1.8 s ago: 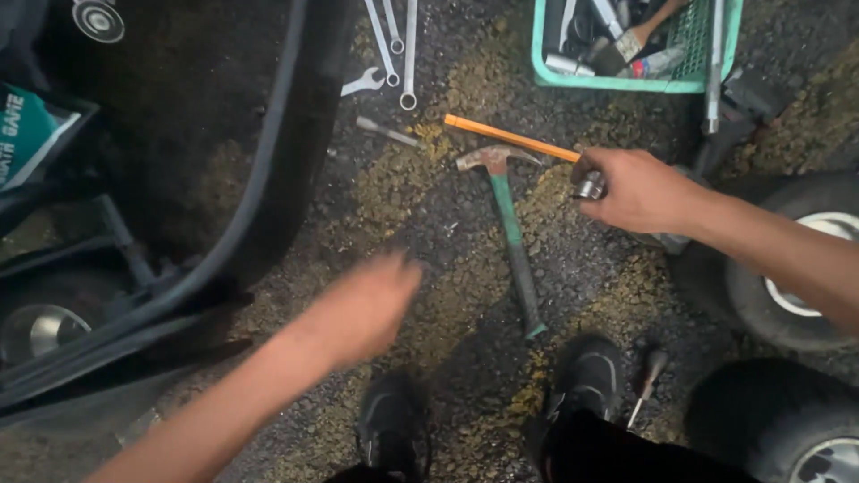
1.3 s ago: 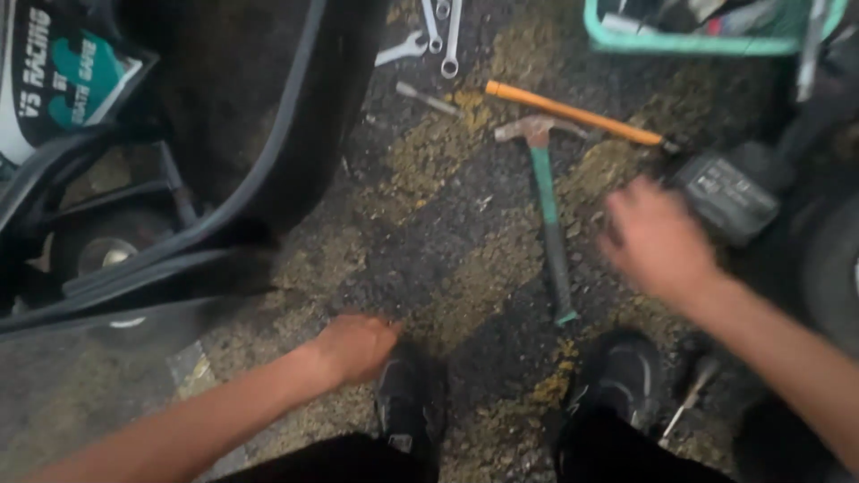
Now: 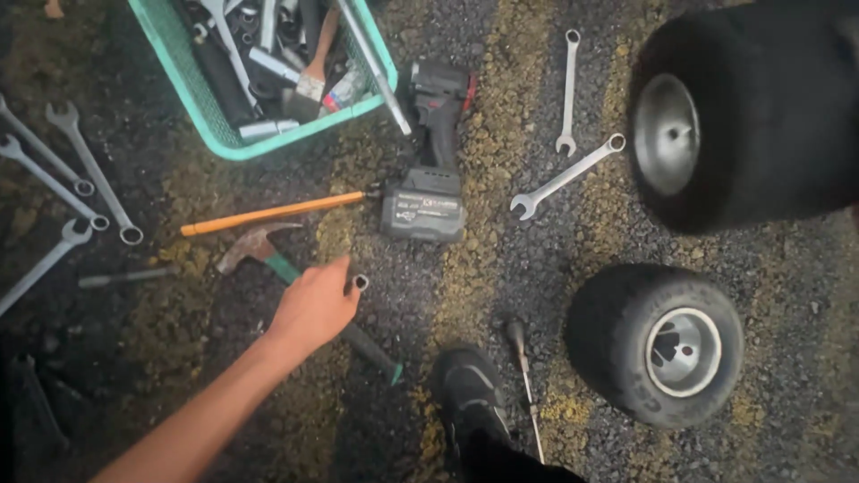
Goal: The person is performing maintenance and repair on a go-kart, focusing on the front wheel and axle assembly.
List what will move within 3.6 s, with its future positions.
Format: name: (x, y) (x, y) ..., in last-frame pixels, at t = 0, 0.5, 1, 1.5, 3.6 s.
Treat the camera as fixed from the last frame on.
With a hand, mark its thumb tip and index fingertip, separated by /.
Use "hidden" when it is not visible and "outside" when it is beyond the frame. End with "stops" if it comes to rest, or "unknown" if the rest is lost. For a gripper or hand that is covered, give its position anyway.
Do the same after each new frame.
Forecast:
wide go-kart wheel: hidden (598, 245) (769, 180) (698, 233) (698, 233)
go-kart wheel with lettered tire: (658, 345) (658, 345) (658, 345) (658, 345) (737, 409)
small metal nut: (360, 282) (364, 282) (367, 282) (372, 288) (517, 375)
left hand: (353, 289)/(339, 280) (379, 326)/(378, 285) (374, 296)/(361, 274) (374, 300)/(371, 268) (520, 379)/(528, 377)

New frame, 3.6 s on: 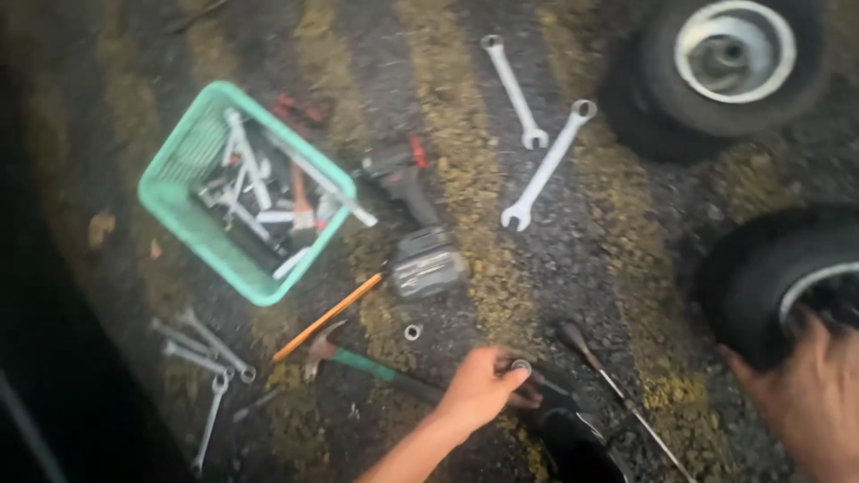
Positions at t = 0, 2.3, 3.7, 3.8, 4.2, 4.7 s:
green plastic tool basket: (248, 190) (248, 190) (271, 233) (270, 234) (269, 235) (247, 255)
chrome deep socket: (290, 263) (290, 263) (299, 302) (298, 303) (297, 305) (277, 324)
left hand: (523, 371)/(533, 364) outside/(380, 476) (253, 284)/(241, 287) (254, 286)/(241, 289) (248, 294)/(235, 298) (228, 312)/(204, 314)
right hand: (744, 357)/(793, 315) (338, 273)/(313, 260) (309, 217)/(288, 181) (311, 221)/(285, 183) (306, 222)/(289, 179) (297, 249)/(269, 213)

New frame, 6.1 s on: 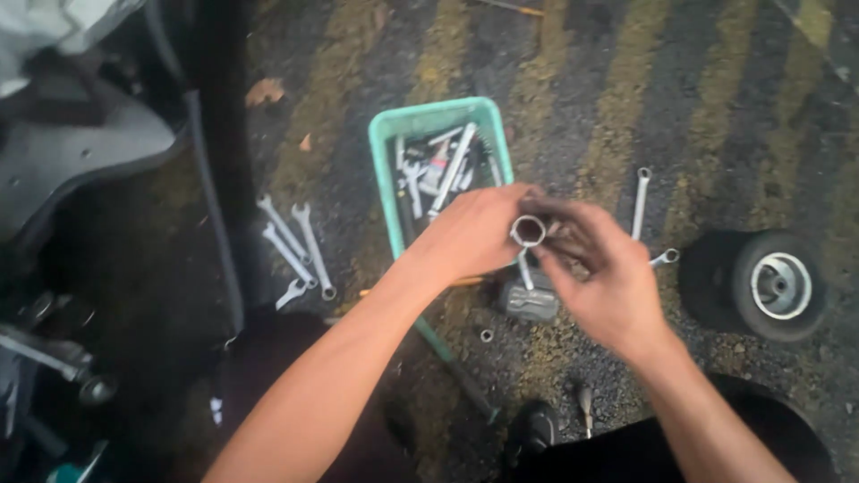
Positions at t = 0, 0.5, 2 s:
chrome deep socket: (528, 231) (586, 235) (514, 332)
left hand: (530, 232)/(538, 209) (557, 257)/(542, 231) (498, 267)/(500, 231)
right hand: (538, 257)/(542, 207) (585, 259)/(602, 212) (507, 342)/(517, 316)

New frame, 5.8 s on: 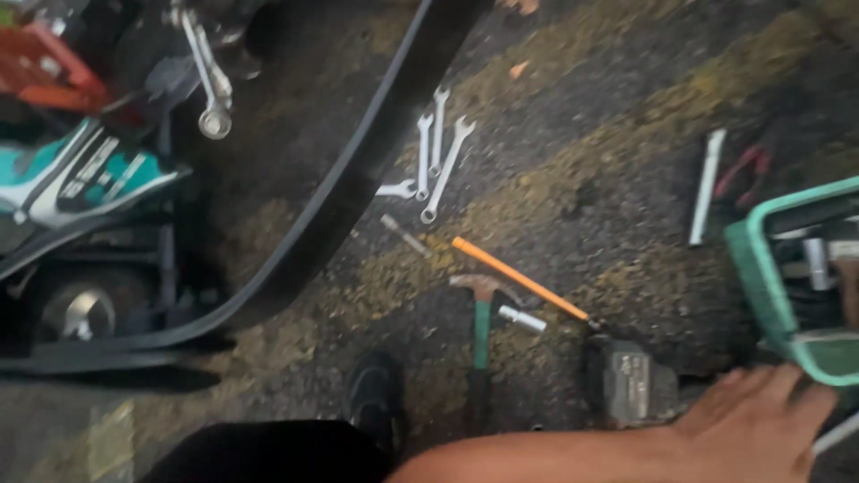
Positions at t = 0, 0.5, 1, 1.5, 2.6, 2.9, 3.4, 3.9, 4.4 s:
orange-handled socket wrench: (521, 279) (521, 279) (521, 279) (521, 279) (521, 279) (521, 279) (562, 270) (572, 246) (601, 222)
silver combination wrench: (389, 190) (389, 190) (389, 190) (389, 190) (389, 190) (389, 190) (413, 202) (434, 225) (446, 227)
slim gray socket bit: (405, 236) (405, 236) (405, 236) (405, 236) (565, 303) (541, 271) stops
dark open-ended wrench: hidden hidden hidden (382, 197) (595, 303) (733, 372) (692, 348) (645, 321) (645, 321)
left hand: (794, 442)/(797, 397) (422, 315)/(418, 305) (342, 249)/(332, 245) (368, 214)/(345, 213) (574, 306)/(579, 277) (496, 231)/(497, 206) (432, 205)/(435, 188) (460, 219)/(458, 190) (483, 221)/(485, 186)

